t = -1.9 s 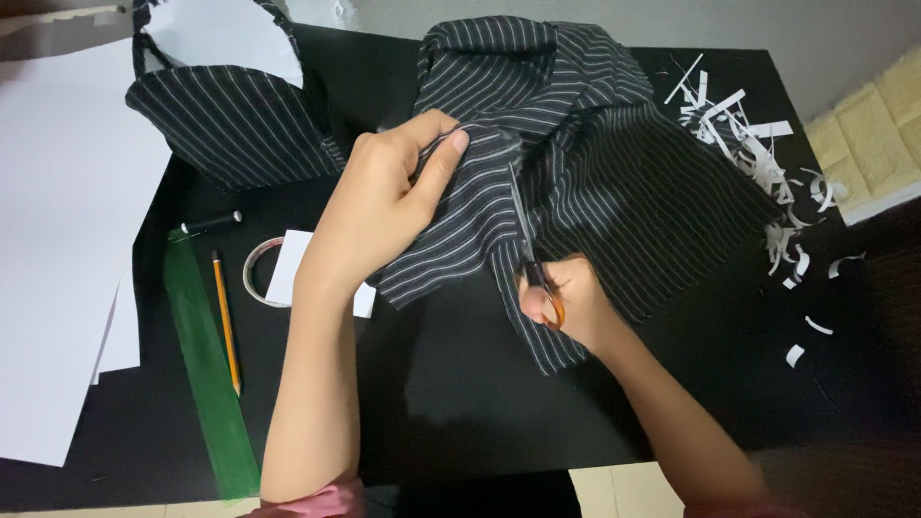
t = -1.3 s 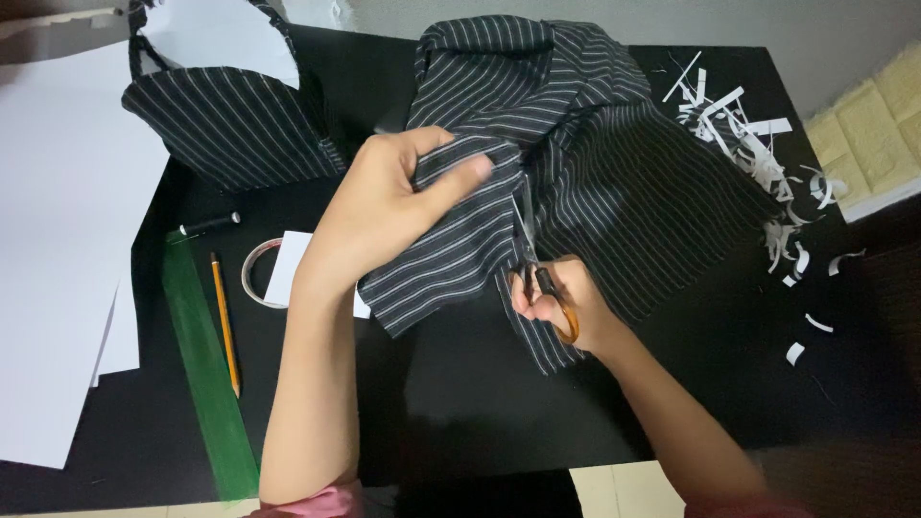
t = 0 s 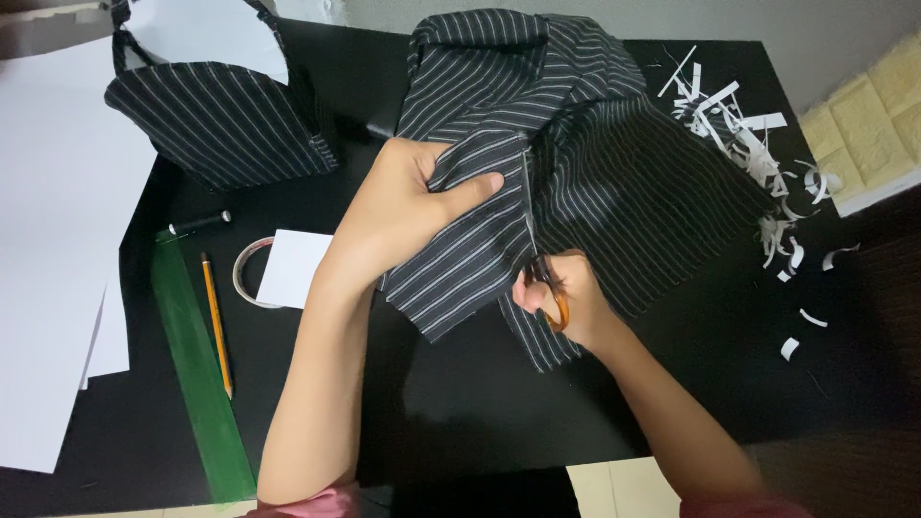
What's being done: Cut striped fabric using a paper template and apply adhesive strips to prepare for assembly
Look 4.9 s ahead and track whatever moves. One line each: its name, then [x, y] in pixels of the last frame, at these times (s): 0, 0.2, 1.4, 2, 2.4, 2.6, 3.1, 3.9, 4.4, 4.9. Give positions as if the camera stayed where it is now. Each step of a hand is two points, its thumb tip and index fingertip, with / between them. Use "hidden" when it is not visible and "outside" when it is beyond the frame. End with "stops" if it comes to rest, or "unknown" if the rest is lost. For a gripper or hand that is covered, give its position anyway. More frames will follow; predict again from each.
orange-handled scissors: [541, 268] [539, 266] [548, 265] [547, 264] [549, 258] [551, 260] [641, 185] [756, 225] [814, 245] [758, 237]
large black striped fabric: [564, 164] [564, 164] [565, 165] [567, 165] [565, 166] [566, 165] [551, 172] [551, 172] [555, 157] [515, 52]
small striped fabric rectangle: hidden hidden hidden hidden hidden hidden [444, 275] [436, 376] stops
left hand: [500, 179]/[453, 205] [498, 177]/[443, 203] [525, 209]/[457, 216] [524, 214]/[459, 221] [514, 226]/[493, 248] [518, 234]/[492, 252] [495, 239]/[459, 266] [430, 373]/[421, 330] [559, 210]/[534, 170] [517, 84]/[516, 18]
right hand: [512, 295]/[541, 302] [525, 282]/[539, 309] [523, 285]/[555, 300] [523, 286]/[545, 306] [529, 283]/[532, 299] [518, 273]/[541, 300] [586, 201]/[576, 235] [647, 221]/[638, 208] [786, 238]/[791, 248] [722, 249]/[750, 242]

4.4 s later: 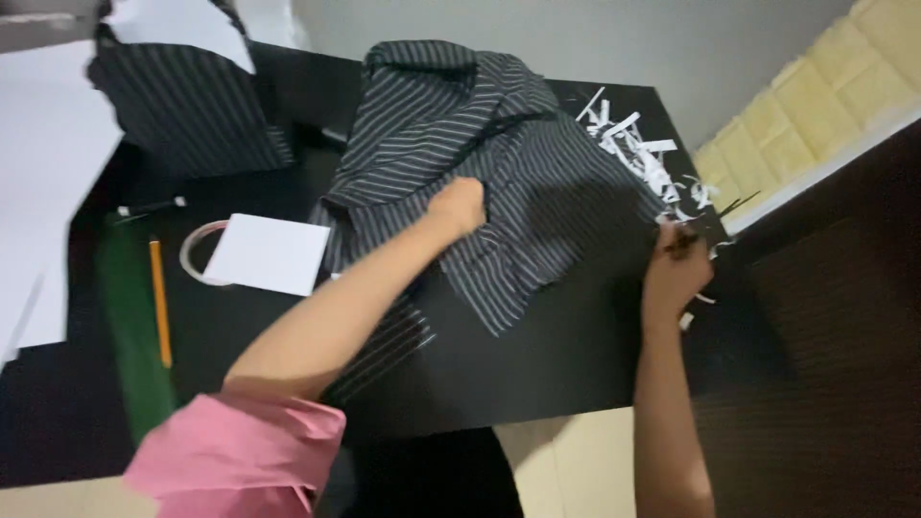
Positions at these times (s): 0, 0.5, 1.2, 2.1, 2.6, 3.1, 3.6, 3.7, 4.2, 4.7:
orange-handled scissors: [691, 233] [648, 225] [458, 235] [439, 228] [453, 217] [460, 215] [497, 209] [525, 207] [476, 205] [466, 197]
large black striped fabric: [489, 170] [450, 77] [424, 94] stops
small bunch of white paper scraps: hidden [452, 168] [452, 168] [452, 168] [441, 167] [453, 173] [488, 170] [532, 170] [515, 176] [499, 176]
left hand: [494, 214]/[472, 181] [452, 103]/[449, 50] [356, 314]/[336, 271] [361, 340]/[351, 306] stops
right hand: [670, 228]/[676, 237] [622, 237]/[644, 231] [468, 247]/[484, 238] [448, 245]/[463, 243] [464, 233]/[474, 231] [463, 232]/[475, 237] [498, 228]/[512, 237] [525, 224]/[536, 239] [477, 220]/[486, 241] [468, 217]/[478, 230]

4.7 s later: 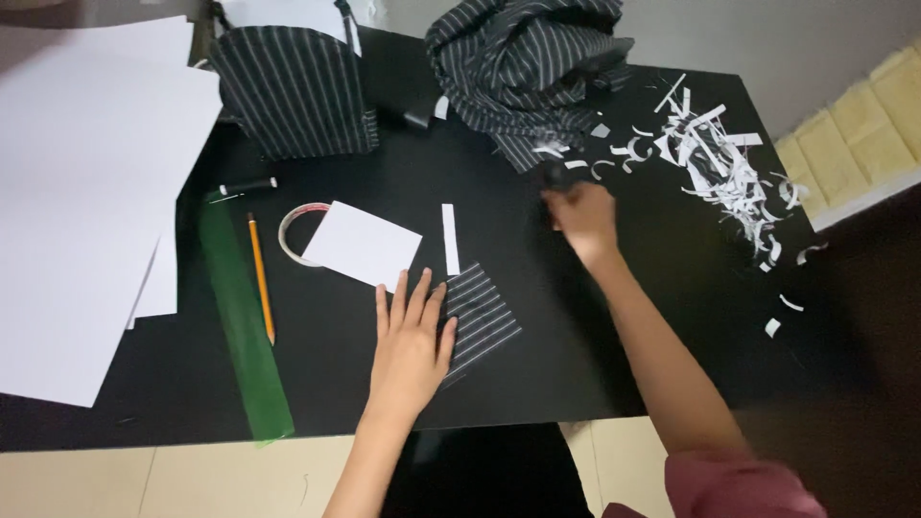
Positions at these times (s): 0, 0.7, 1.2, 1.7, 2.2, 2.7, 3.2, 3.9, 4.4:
orange-handled scissors: [554, 180] [657, 188] [634, 174] [614, 194] [615, 202] [621, 212] stops
small striped fabric rectangle: [469, 322] [469, 322] [469, 322] [469, 322] [469, 322] [519, 273] [581, 217] stops
white rectangular paper template: [363, 246] [363, 246] [363, 246] [363, 246] [363, 246] [368, 240] [440, 264] [497, 302] [487, 290]
roll of white adhesive tape: [308, 235] [308, 235] [308, 235] [308, 235] [308, 235] [308, 235] [308, 235] [319, 229] [420, 201]
long white strip: [450, 239] [450, 239] [450, 239] [450, 239] [450, 239] [450, 239] [456, 192] [496, 164] [496, 164]
small bunch of white paper scraps: [581, 158] [657, 163] [657, 160] [639, 154] stops
left hand: [454, 320]/[445, 287] [456, 321]/[445, 288] [457, 321]/[446, 288] [464, 323]/[432, 286] [444, 304]/[420, 284] [345, 256]/[308, 235] [399, 243]/[389, 225] [334, 267]/[328, 230] [419, 223]/[418, 214]
right hand: [549, 199]/[556, 213] [642, 207]/[651, 219] [621, 192]/[629, 208] [613, 214]/[626, 222] [582, 233]/[593, 222] [536, 264]/[522, 247] [454, 269]/[440, 246] [475, 302]/[460, 207] [527, 199]/[523, 187]

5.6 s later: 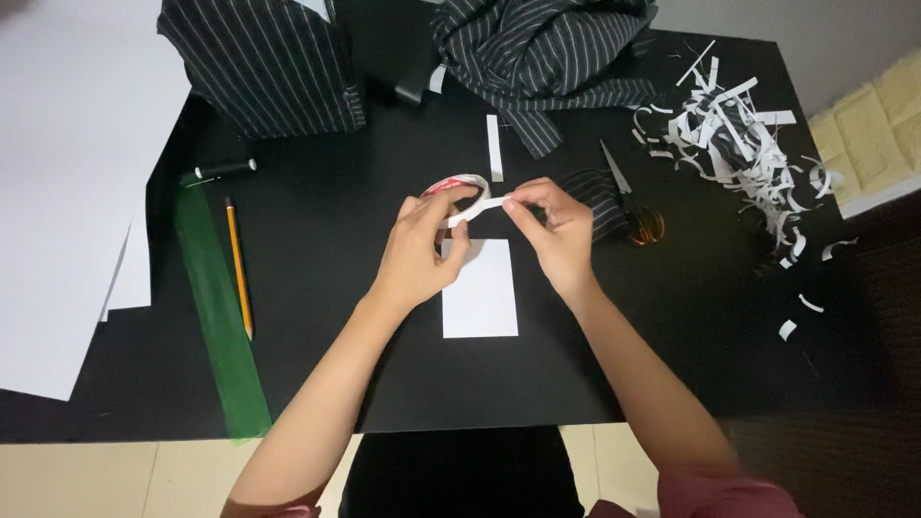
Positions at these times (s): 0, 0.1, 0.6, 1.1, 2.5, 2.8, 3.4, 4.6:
orange-handled scissors: [627, 197] [627, 197] [627, 197] [630, 196] [486, 234] [488, 233] [502, 213] [490, 240]
roll of white adhesive tape: [456, 200] [453, 197] [429, 191] [392, 162] [420, 206] [418, 205] [367, 179] [351, 183]
short white adhesive strip: hidden hidden hidden hidden [464, 165] [463, 164] [459, 162] [418, 178]
left hand: [468, 221]/[476, 199] [469, 220]/[478, 196] [454, 205]/[460, 194] [384, 171]/[388, 153] [430, 197]/[442, 185] [429, 197]/[440, 188] [392, 194]/[395, 168] [411, 190]/[414, 188]
right hand: [505, 203]/[509, 197] [511, 200]/[515, 196] [565, 184]/[570, 152] [639, 226]/[648, 215] [481, 270]/[506, 263] [484, 268]/[511, 268] [500, 243]/[534, 215] [480, 276]/[472, 263]

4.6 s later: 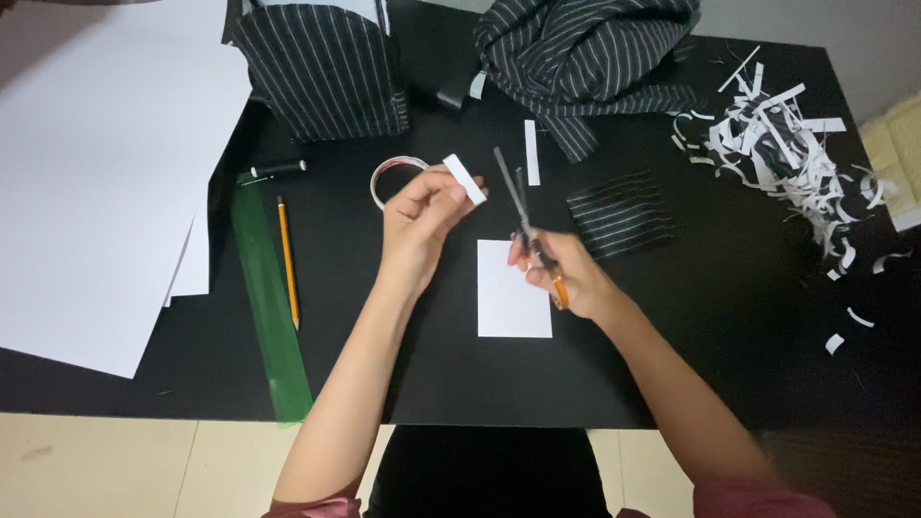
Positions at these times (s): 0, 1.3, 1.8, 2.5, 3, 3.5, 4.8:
orange-handled scissors: [532, 240] [513, 249] [515, 251] [513, 253] [528, 248] [597, 197] [591, 195]
short white adhesive strip: [465, 178] [477, 183] [476, 183] [477, 185] [474, 190] [474, 197] [601, 168]
short white adhesive strip: hidden hidden hidden hidden [490, 177] [483, 186] [495, 223]
left hand: [459, 190]/[462, 188] [475, 194]/[478, 188] [474, 193]/[477, 187] [477, 194]/[477, 189] [477, 199]/[481, 195] [453, 186]/[475, 209] [488, 227]/[498, 237]
right hand: [522, 275]/[512, 264] [495, 276]/[512, 283] [494, 273]/[516, 283] [493, 283]/[515, 292] [505, 267]/[527, 275] [596, 230]/[624, 196] [612, 183]/[614, 180]

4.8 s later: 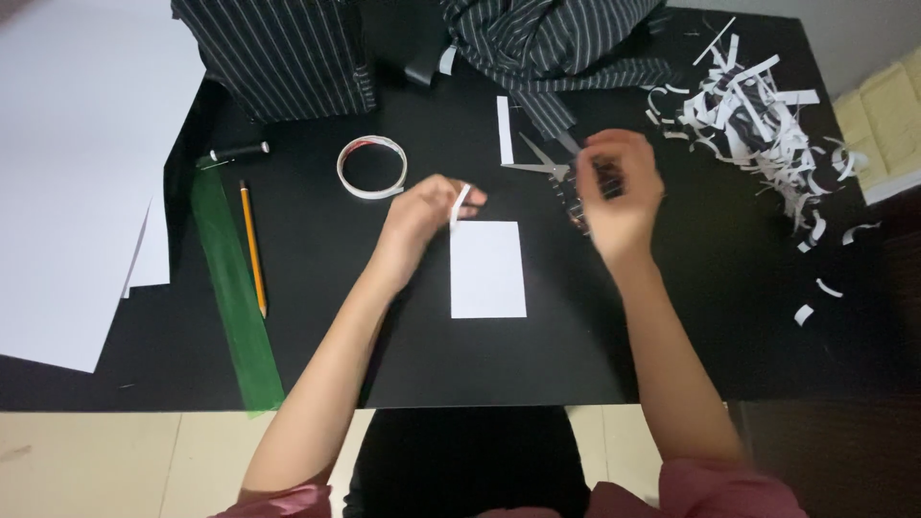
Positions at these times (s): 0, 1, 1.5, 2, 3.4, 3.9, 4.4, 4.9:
white rectangular paper template: [488, 269] [488, 269] [507, 302] [488, 288] stops
short white adhesive strip: [570, 144] [490, 229] [482, 255] stops
short white adhesive strip: [459, 203] [569, 362] [488, 283] [497, 277] [500, 271] stops
left hand: [452, 207]/[463, 218] [547, 400]/[564, 356] [495, 323]/[489, 290] [488, 319]/[491, 279] [476, 325]/[496, 272] [470, 340]/[497, 270] stops
right hand: [580, 159]/[582, 156] [501, 244]/[499, 235] [492, 260]/[494, 264] [482, 257]/[485, 259] [477, 258]/[484, 259] [481, 259]/[486, 259] [480, 255]/[490, 252] [498, 249]/[517, 242]

